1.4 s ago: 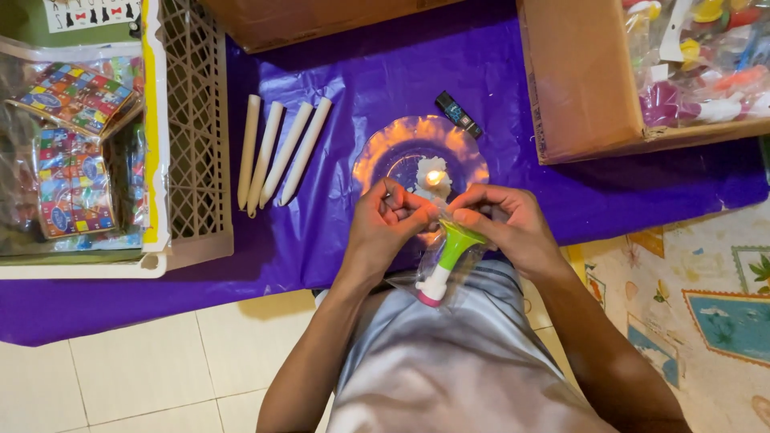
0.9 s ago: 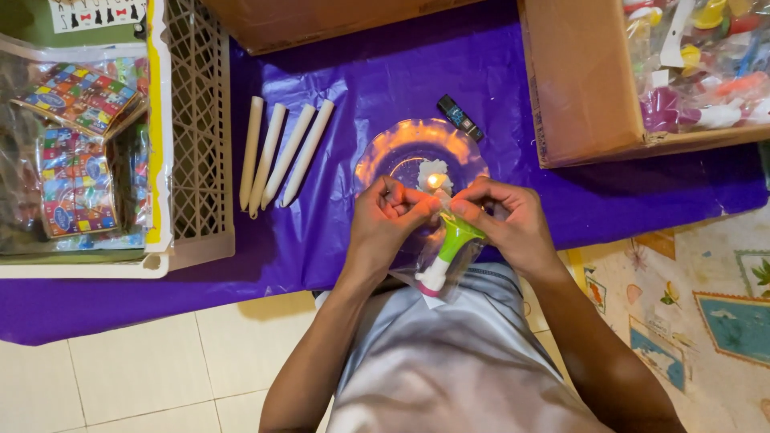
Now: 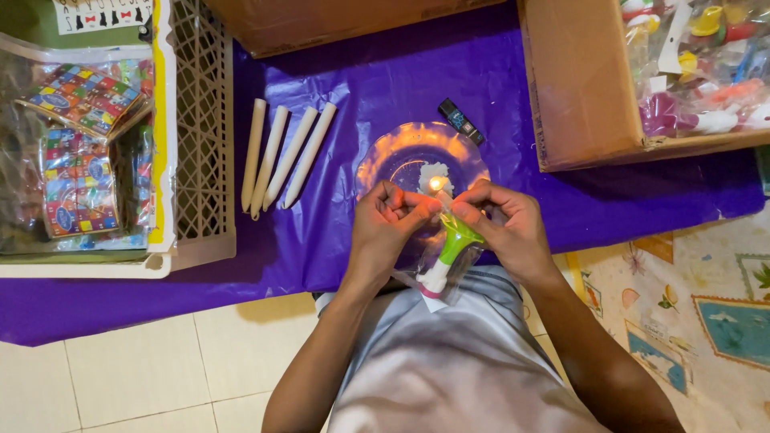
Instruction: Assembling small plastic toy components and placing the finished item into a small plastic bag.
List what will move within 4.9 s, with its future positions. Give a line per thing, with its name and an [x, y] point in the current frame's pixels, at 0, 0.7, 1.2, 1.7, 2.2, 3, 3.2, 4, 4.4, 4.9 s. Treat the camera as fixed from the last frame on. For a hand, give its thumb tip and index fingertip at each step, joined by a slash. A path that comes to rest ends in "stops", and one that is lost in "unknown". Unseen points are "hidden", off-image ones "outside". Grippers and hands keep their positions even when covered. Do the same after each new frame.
green and white toy trumpet in clear plastic bag: [448, 255] [447, 252] [441, 251] [443, 250] [445, 258] [445, 259] [444, 259] [457, 257] [457, 271] [457, 259]
left hand: [443, 202]/[404, 204] [436, 206]/[400, 206] [436, 202]/[400, 200] [441, 204]/[405, 200] [436, 226]/[422, 208] [408, 223]/[425, 213] [431, 225]/[430, 223] [441, 249]/[433, 227] [427, 232]/[427, 223] [422, 212]/[423, 207]
right hand: [453, 206]/[455, 208] [446, 214]/[449, 210] [448, 204]/[448, 202] [446, 199]/[448, 197] [439, 224]/[441, 222] [439, 228]/[441, 226] [436, 233]/[437, 228] [481, 219]/[479, 219] [484, 227]/[481, 227] [482, 204]/[482, 204]

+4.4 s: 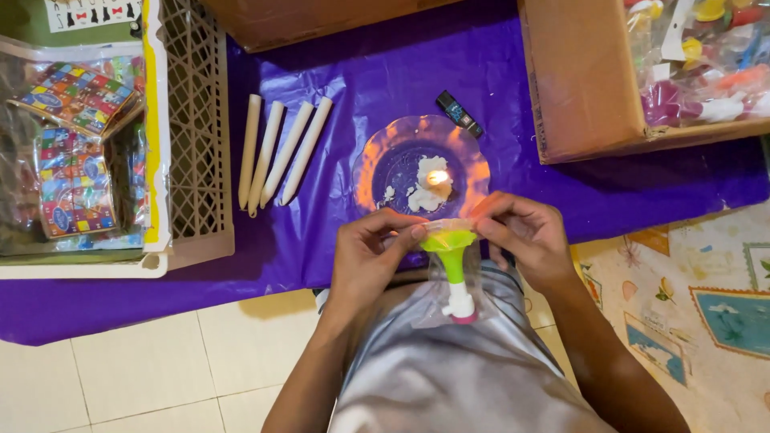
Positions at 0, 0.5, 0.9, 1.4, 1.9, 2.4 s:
green and white toy trumpet in clear plastic bag: [454, 267] [454, 255] [442, 244] [446, 249] [440, 237] [424, 233]
left hand: [423, 228]/[423, 220] [418, 208]/[419, 203] [409, 202]/[409, 199] [411, 205]/[413, 207] [406, 194]/[406, 198] [390, 190]/[391, 194]
right hand: [480, 223]/[478, 223] [479, 199]/[479, 199] [472, 190]/[471, 193] [478, 198]/[473, 202] [471, 189]/[469, 191] [455, 184]/[456, 190]

